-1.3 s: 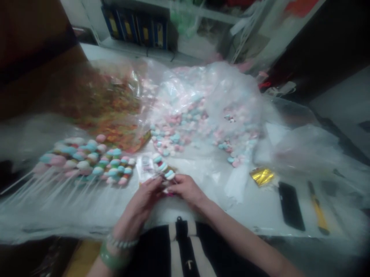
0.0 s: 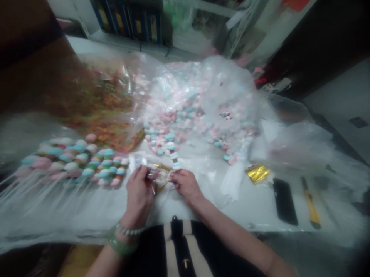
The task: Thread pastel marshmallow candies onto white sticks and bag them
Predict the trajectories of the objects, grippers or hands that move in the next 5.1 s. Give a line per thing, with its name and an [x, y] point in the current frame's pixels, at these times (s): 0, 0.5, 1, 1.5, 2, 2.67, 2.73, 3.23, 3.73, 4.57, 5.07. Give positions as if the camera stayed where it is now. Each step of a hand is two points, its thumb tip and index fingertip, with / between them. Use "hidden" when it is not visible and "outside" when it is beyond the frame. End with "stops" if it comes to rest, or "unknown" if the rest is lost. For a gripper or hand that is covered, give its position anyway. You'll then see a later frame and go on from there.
marshmallow candy skewer: [173, 152] [169, 160] [177, 156] [166, 175] [164, 181] [169, 175] [168, 175] [168, 175] [167, 177] stops
small clear printed candy bag: [151, 173] [155, 176] [148, 170] [132, 166] [130, 164] [135, 166] [135, 166] [136, 165] [133, 166] [131, 166] [129, 167]
left hand: [149, 163]/[147, 168] [158, 167]/[158, 176] [148, 167]/[146, 166] [136, 165]/[135, 165] [131, 161]/[132, 162] [140, 167]/[138, 168] [139, 168]/[137, 168] [140, 166]/[140, 167] [137, 164]/[136, 165] unknown
right hand: [170, 173]/[174, 178] [170, 177]/[170, 182] [181, 174]/[184, 184] [185, 187]/[177, 189] [187, 191]/[178, 193] [187, 185]/[181, 189] [186, 185]/[181, 189] [187, 184]/[181, 188] [191, 185]/[183, 188] [184, 190]/[179, 193] [186, 190]/[182, 193]

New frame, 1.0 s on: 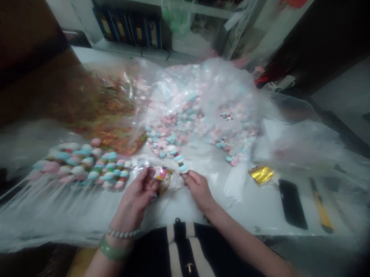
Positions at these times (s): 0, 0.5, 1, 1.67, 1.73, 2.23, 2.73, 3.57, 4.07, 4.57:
marshmallow candy skewer: [178, 158] [168, 177] [165, 183] [171, 177] [170, 177] [169, 177] [169, 179] [168, 178] [169, 181] [167, 183]
small clear printed candy bag: [150, 172] [135, 169] [132, 166] [138, 169] [138, 169] [139, 167] [136, 168] [133, 169] stops
left hand: [150, 169]/[149, 169] [138, 168]/[138, 168] [134, 163]/[135, 165] [142, 170]/[140, 170] [142, 170]/[139, 171] [143, 169]/[142, 170] [139, 167]/[138, 167] unknown
right hand: [183, 176]/[186, 186] [186, 189]/[179, 191] [189, 193]/[180, 195] [188, 187]/[182, 191] [188, 187]/[182, 191] [189, 186]/[182, 190] [193, 187]/[184, 190] [186, 192]/[181, 195] [188, 192]/[183, 195] [186, 193]/[181, 197]

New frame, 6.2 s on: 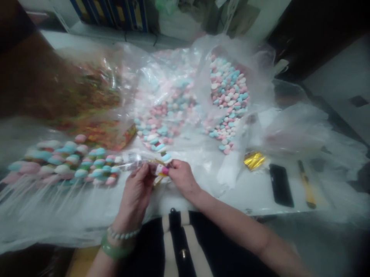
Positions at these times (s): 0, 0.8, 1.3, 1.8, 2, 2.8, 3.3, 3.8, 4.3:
marshmallow candy skewer: [161, 149] [164, 171] [166, 172] [161, 176] [157, 174] [150, 174] [141, 170] [143, 168] [135, 167]
small clear printed candy bag: [145, 165] [134, 163] [131, 164] [137, 166] [137, 164] [139, 167] [137, 167] [141, 168] [135, 167]
left hand: [149, 163]/[149, 165] [137, 163]/[139, 162] [133, 163]/[131, 164] [149, 166]/[147, 163] [147, 165]/[148, 163] [152, 168]/[154, 169] [141, 162]/[142, 160] [159, 172]/[154, 172] [149, 169]/[152, 173]
right hand: [162, 170]/[166, 173] [180, 181]/[183, 192] [186, 180]/[183, 185] [175, 184]/[177, 194] [169, 185]/[173, 195] [158, 188]/[154, 191] [158, 187]/[158, 192] [163, 179]/[160, 172] [152, 187]/[152, 185]

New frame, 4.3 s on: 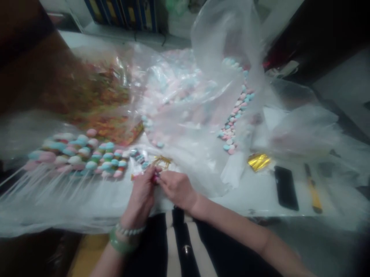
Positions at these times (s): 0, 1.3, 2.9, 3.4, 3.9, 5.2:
marshmallow candy skewer: [142, 161] [143, 168] [159, 157] [159, 159] [163, 164] [118, 201]
small clear printed candy bag: [142, 161] [143, 169] [159, 157] [159, 159] [163, 164] [118, 201]
gold twist tie: hidden [167, 162] hidden [159, 179] [159, 180] hidden
left hand: [156, 164]/[158, 168] [140, 179]/[138, 185] unknown
right hand: [157, 181]/[157, 180] [175, 169]/[170, 172] [158, 179]/[159, 178] [161, 179]/[159, 181] [159, 180]/[160, 176] [131, 191]/[137, 194]

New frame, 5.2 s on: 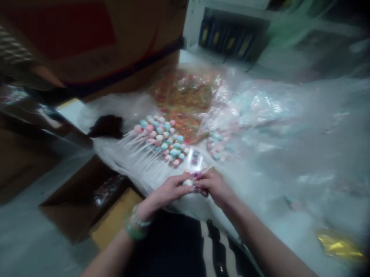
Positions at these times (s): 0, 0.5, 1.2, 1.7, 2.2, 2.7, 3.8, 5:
marshmallow candy skewer: [191, 182] [160, 180] [120, 178] hidden hidden hidden hidden hidden
small clear printed candy bag: [191, 182] [160, 180] [120, 178] hidden hidden hidden hidden hidden
small clear printed candy bag: [195, 162] [195, 162] [193, 165] [193, 171] [207, 176] [155, 184] [192, 186] [185, 184]
marshmallow candy skewer: hidden hidden hidden hidden hidden [177, 156] [195, 164] [198, 164]
right hand: [196, 181]/[197, 186] [199, 175]/[200, 179] [203, 170]/[203, 172] [209, 172]/[207, 174] [208, 184]/[208, 184] [172, 170]/[173, 170] [198, 188]/[202, 192] [204, 189]/[206, 193]

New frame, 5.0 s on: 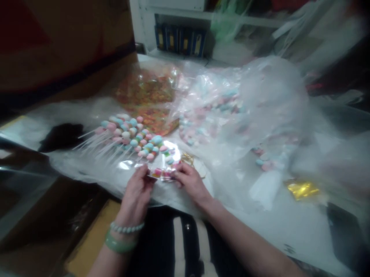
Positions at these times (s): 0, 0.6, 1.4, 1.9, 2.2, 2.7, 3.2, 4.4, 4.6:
small clear printed candy bag: [146, 169] [133, 162] [140, 164] [146, 163] [149, 164] [150, 164] [153, 166] [143, 164] [144, 165]
marshmallow candy skewer: [164, 151] [166, 173] [165, 178] [166, 177] [167, 178] [163, 181] [163, 180] [160, 175] [159, 175]
left hand: [147, 165]/[145, 168] [136, 162]/[137, 161] [153, 165]/[148, 166] [155, 166]/[155, 168] [158, 166]/[158, 171] [151, 165]/[158, 168] [154, 163]/[159, 166] [147, 160]/[152, 159] [146, 161]/[153, 160]
right hand: [174, 174]/[177, 177] [191, 188]/[183, 189] [188, 195]/[183, 196] [187, 193]/[179, 193] [184, 196]/[181, 197] [176, 198]/[178, 197] [178, 204]/[177, 197] [175, 188]/[174, 189] [170, 193]/[174, 191]

